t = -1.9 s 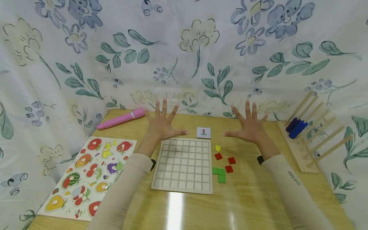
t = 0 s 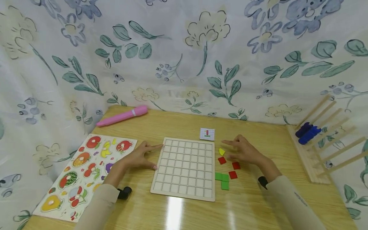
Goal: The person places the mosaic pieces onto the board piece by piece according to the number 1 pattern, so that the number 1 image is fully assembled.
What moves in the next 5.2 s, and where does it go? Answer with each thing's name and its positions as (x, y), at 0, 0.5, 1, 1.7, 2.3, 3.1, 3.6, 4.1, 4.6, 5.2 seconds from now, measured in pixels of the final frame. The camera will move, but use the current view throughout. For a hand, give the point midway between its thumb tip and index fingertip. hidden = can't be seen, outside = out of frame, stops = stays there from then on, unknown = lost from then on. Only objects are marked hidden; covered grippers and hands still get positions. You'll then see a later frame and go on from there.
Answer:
yellow mosaic piece: (222, 151) (222, 151) (222, 152) (224, 152) (209, 152) (189, 150) (183, 148) stops
right hand: (221, 149) (218, 150) (219, 152) (222, 154) (207, 153) (187, 151) (181, 149) (178, 151) (178, 151) (192, 148)

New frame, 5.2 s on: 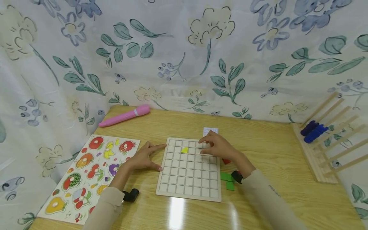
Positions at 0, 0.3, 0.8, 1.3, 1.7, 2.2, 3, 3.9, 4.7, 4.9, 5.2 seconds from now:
red square mosaic tile: (227, 161) (227, 161) (227, 161) (227, 161) (227, 161) (227, 160) (227, 158) (213, 155) (203, 153) (201, 152) (196, 152)
right hand: (196, 148) (205, 148) (217, 152) (222, 156) (223, 159) (223, 160) (223, 160) (210, 157) (199, 155) (197, 154) (193, 154)

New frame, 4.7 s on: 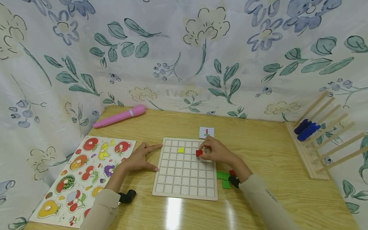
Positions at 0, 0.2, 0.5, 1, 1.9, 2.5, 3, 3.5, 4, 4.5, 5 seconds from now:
red square mosaic tile: (199, 153) (197, 152) (192, 151) (188, 150) stops
right hand: (195, 155) (193, 154) (189, 154) (185, 152) (184, 152) (187, 149) (198, 149) (213, 151) (227, 157) (231, 163) (233, 165)

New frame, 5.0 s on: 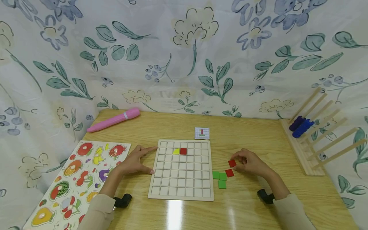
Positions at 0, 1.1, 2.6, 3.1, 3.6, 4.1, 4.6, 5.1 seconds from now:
red square mosaic tile: (232, 164) (222, 159) (194, 158) (186, 157) (183, 157) stops
right hand: (228, 164) (218, 162) (190, 160) (182, 159) (179, 159) (179, 160) (181, 157) (195, 155)

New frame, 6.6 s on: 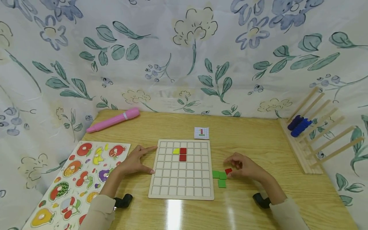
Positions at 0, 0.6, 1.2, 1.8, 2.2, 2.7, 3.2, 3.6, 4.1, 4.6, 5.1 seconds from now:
red square mosaic tile: (229, 172) (229, 172) (229, 171) (229, 168) (227, 167) (219, 166) (211, 166) (207, 166) (199, 165) (190, 165) (183, 163)
right hand: (222, 169) (224, 172) (226, 172) (225, 170) (223, 169) (215, 168) (207, 168) (204, 167) (195, 167) (186, 167) (178, 165)

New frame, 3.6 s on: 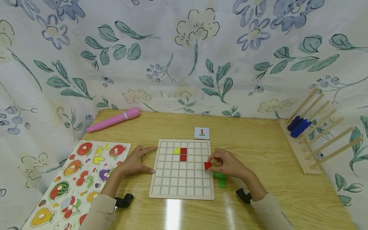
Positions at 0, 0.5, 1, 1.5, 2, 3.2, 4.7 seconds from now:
red square mosaic tile: (208, 165) (200, 165) (191, 165) (184, 163) stops
right hand: (204, 167) (196, 167) (187, 167) (179, 165) (178, 165) (183, 164) (210, 172)

